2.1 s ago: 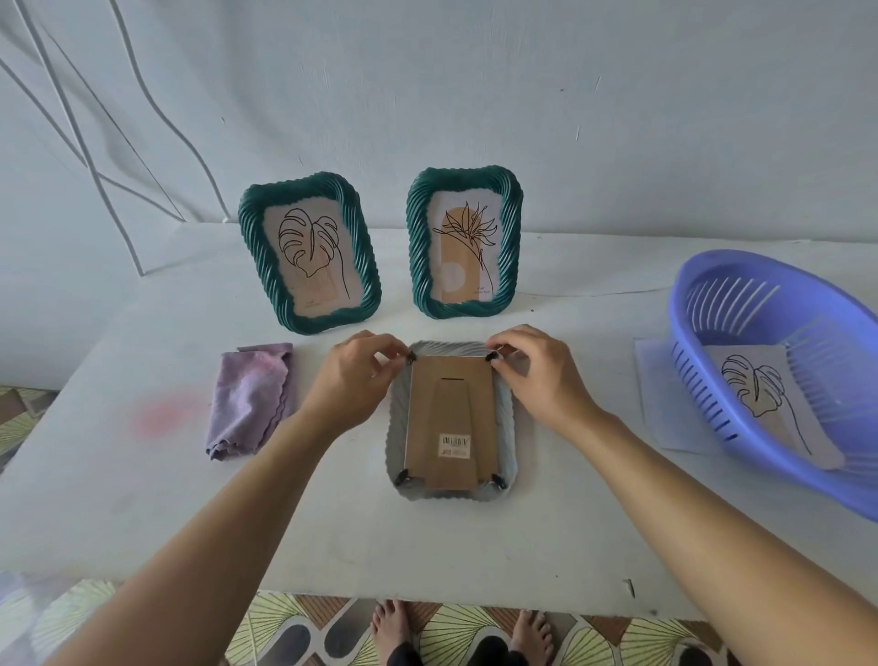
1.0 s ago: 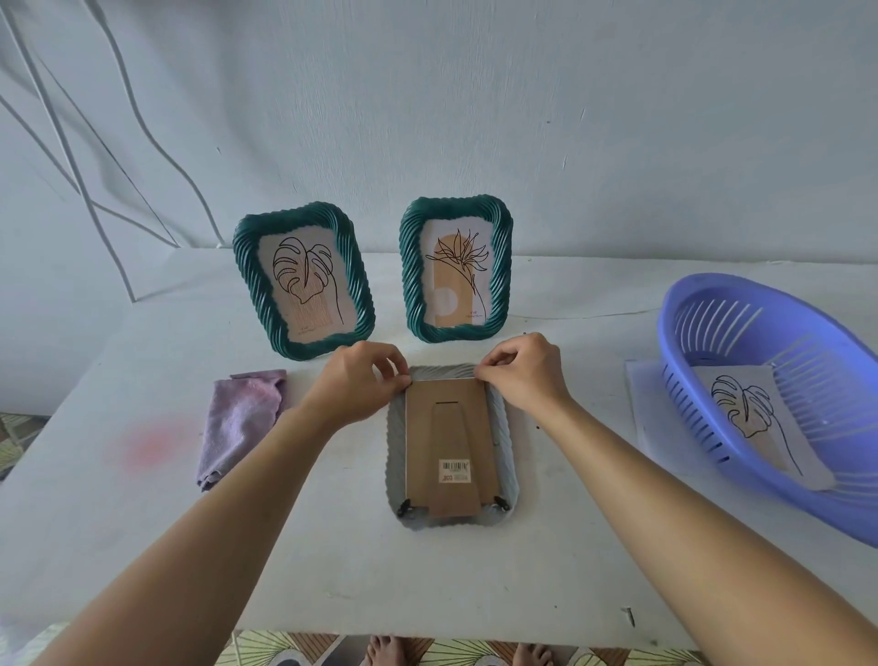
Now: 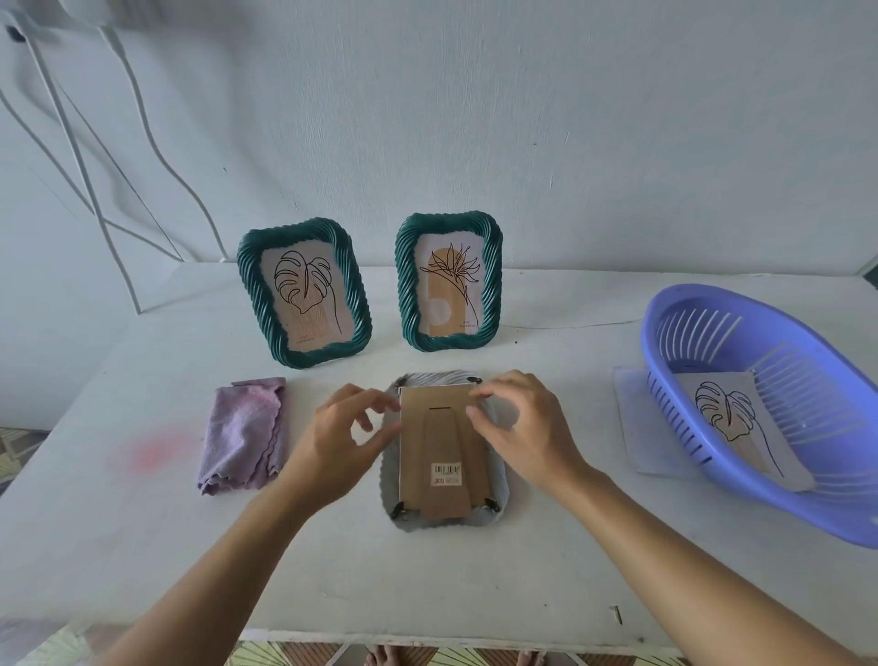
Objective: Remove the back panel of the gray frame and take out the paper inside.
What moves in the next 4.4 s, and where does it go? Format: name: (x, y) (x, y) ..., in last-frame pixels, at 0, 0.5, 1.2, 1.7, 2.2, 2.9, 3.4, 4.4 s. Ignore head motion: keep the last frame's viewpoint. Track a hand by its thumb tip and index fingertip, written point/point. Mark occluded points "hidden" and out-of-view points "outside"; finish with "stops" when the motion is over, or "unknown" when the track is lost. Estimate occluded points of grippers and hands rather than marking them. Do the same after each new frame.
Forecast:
brown cardboard back panel: (443, 450) (443, 450) (443, 450) (443, 450) (443, 450) (443, 450) (435, 450) (507, 420)
left hand: (400, 422)/(399, 413) (410, 509)/(402, 476) (404, 491)/(421, 454) (436, 480)/(440, 459) (437, 479)/(442, 459) (414, 440)/(418, 428) (393, 434)/(404, 419) (386, 429)/(405, 416)
right hand: (471, 407)/(471, 398) (443, 473)/(443, 450) (458, 459)/(452, 444) (476, 496)/(461, 461) (504, 490)/(463, 454) (446, 431)/(449, 418) (410, 439)/(442, 421) (522, 387)/(495, 385)

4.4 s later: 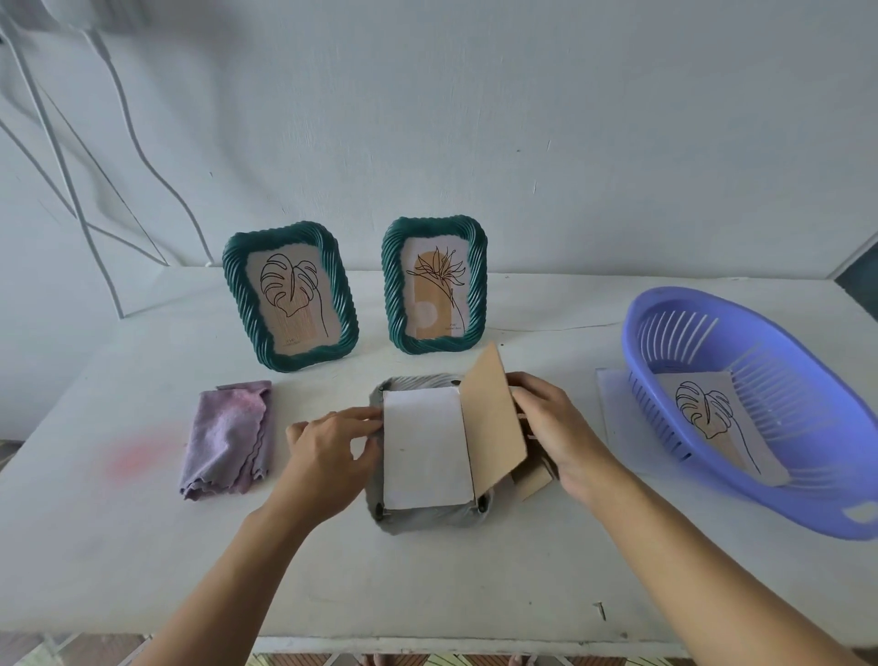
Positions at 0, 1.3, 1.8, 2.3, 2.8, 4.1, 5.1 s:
brown cardboard back panel: (492, 420) (536, 433) (542, 439) stops
white paper sheet: (425, 448) (425, 448) (425, 448) (429, 449) (426, 447) (543, 384) (645, 407)
purple plastic basket: (752, 406) (752, 406) (752, 406) (752, 406) (752, 406) (764, 404) (802, 391)
left hand: (372, 430)/(392, 418) (457, 422)/(463, 413) (400, 417)/(396, 387) (403, 415)/(398, 378) (391, 397)/(390, 388) (537, 370)/(540, 330) (602, 405)/(600, 363)
right hand: (506, 387)/(480, 386) (541, 433)/(540, 423) (439, 406)/(441, 381) (430, 414)/(438, 377) (438, 397)/(446, 390) (612, 381)/(630, 329) (685, 352)/(680, 325)

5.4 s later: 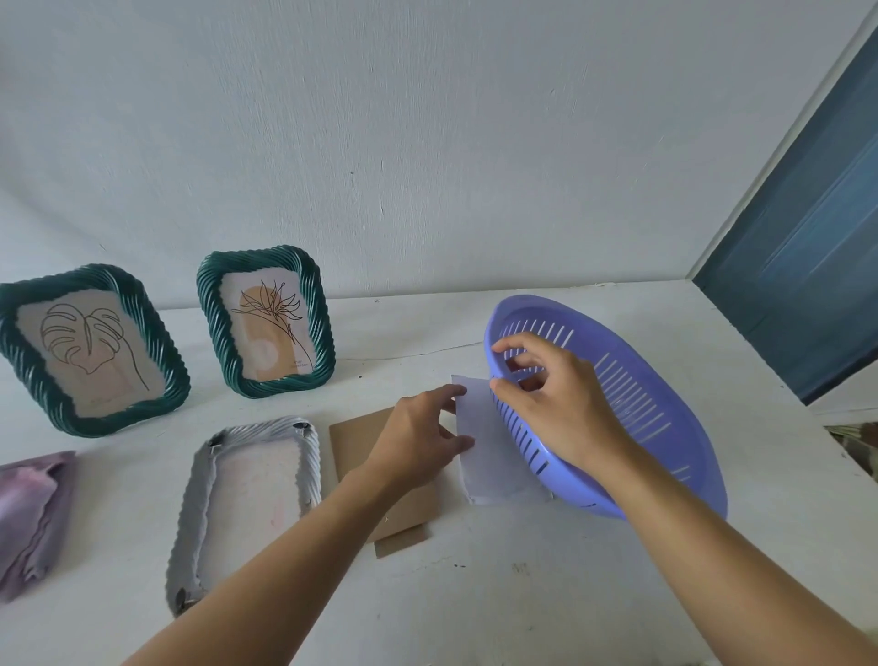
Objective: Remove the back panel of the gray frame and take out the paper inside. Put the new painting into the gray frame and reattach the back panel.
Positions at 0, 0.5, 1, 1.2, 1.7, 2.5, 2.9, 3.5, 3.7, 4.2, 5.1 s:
white paper sheet: (491, 442) (492, 455) (479, 459) stops
monstera leaf print: (570, 436) (570, 436) (570, 436) (570, 436) (567, 446) (570, 440) (562, 381) (325, 411) (229, 414) (171, 448) (239, 506)
purple plastic basket: (606, 409) (594, 418) (584, 429) stops
left hand: (470, 438)/(465, 388) (483, 451)/(462, 406) (443, 392)/(446, 385) (474, 378)/(478, 368) (526, 396)/(519, 376) (535, 395)/(532, 378) (514, 329)/(514, 342) (291, 379)/(287, 361) (233, 408)/(261, 390) (164, 422)/(198, 424) (222, 492)/(218, 441)
right hand: (497, 380)/(494, 353) (473, 393)/(475, 363) (460, 400)/(467, 373) (526, 378)/(525, 359) (548, 418)/(549, 390) (558, 386)/(543, 387) (547, 335)/(551, 327) (320, 384)/(317, 372) (242, 415)/(234, 392) (226, 428)/(203, 401) (277, 491)/(280, 453)

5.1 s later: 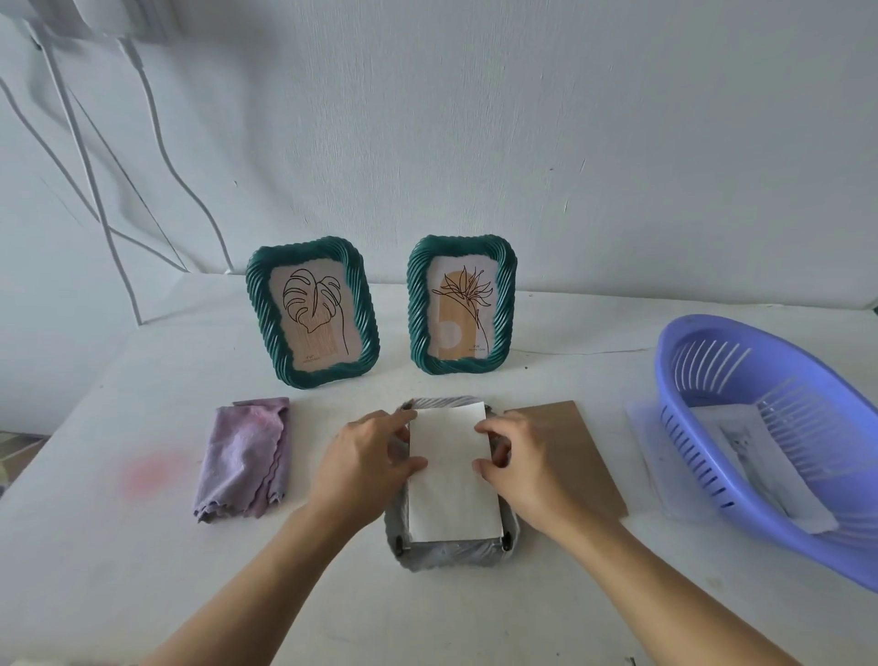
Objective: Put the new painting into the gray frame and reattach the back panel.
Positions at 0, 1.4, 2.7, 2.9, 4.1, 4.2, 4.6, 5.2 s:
monstera leaf print: (451, 472) (450, 481) (452, 483) (453, 483) (458, 488) (457, 490) (461, 490) (488, 495)
left hand: (426, 456)/(418, 409) (424, 492)/(420, 449) (422, 494)/(444, 450) (423, 492)/(443, 448) (425, 492)/(443, 447) (423, 494)/(437, 442) (425, 496)/(430, 434) (428, 482)/(435, 427)
right hand: (469, 464)/(469, 429) (453, 489)/(454, 447) (475, 426)/(474, 409) (476, 423)/(475, 410) (473, 402)/(480, 410) (471, 410)/(479, 409) (474, 424)/(477, 418) (515, 416)/(513, 400)

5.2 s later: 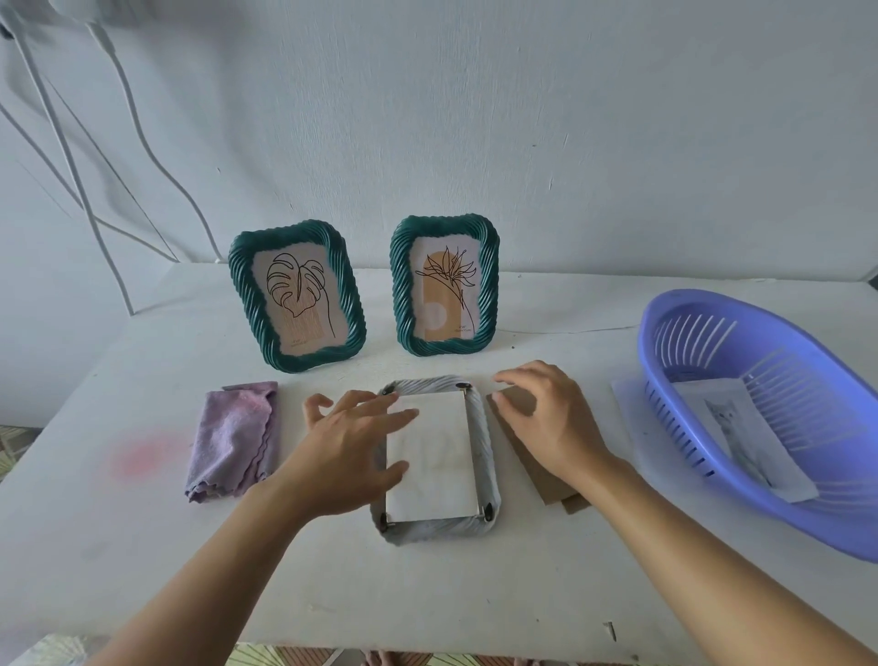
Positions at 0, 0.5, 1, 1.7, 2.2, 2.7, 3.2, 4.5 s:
brown cardboard back panel: (546, 446) (566, 439) (613, 431) (470, 413) (426, 449) (426, 455) (434, 459) (423, 461)
left hand: (411, 459)/(419, 406) (522, 451)/(518, 442) (556, 407)/(557, 386) (422, 400)/(423, 352) (402, 446)/(398, 404) (403, 452)/(397, 415) (406, 454)/(405, 420) (398, 452)/(393, 428)
right hand: (498, 394)/(496, 378) (542, 424)/(572, 396) (539, 383)/(537, 379) (462, 390)/(480, 344) (440, 408)/(454, 367) (440, 413)/(457, 372) (442, 413)/(459, 375) (433, 422)/(443, 402)

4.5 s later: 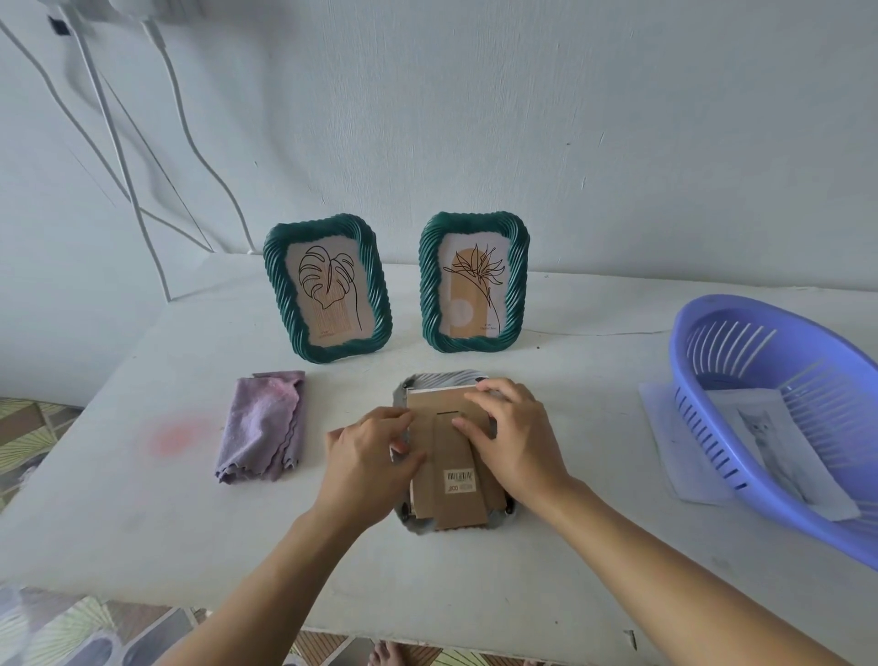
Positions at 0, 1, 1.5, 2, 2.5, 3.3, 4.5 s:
left hand: (421, 446)/(416, 422) (422, 450)/(416, 423) (424, 443)/(422, 419) (417, 464)/(415, 420) (427, 474)/(424, 422) (424, 465)/(427, 422) (429, 430)/(441, 407)
right hand: (456, 419)/(467, 399) (440, 430)/(475, 424) (443, 429)/(468, 424) (489, 441)/(486, 415) (475, 453)/(477, 426) (476, 441)/(476, 431) (469, 397)/(474, 385)

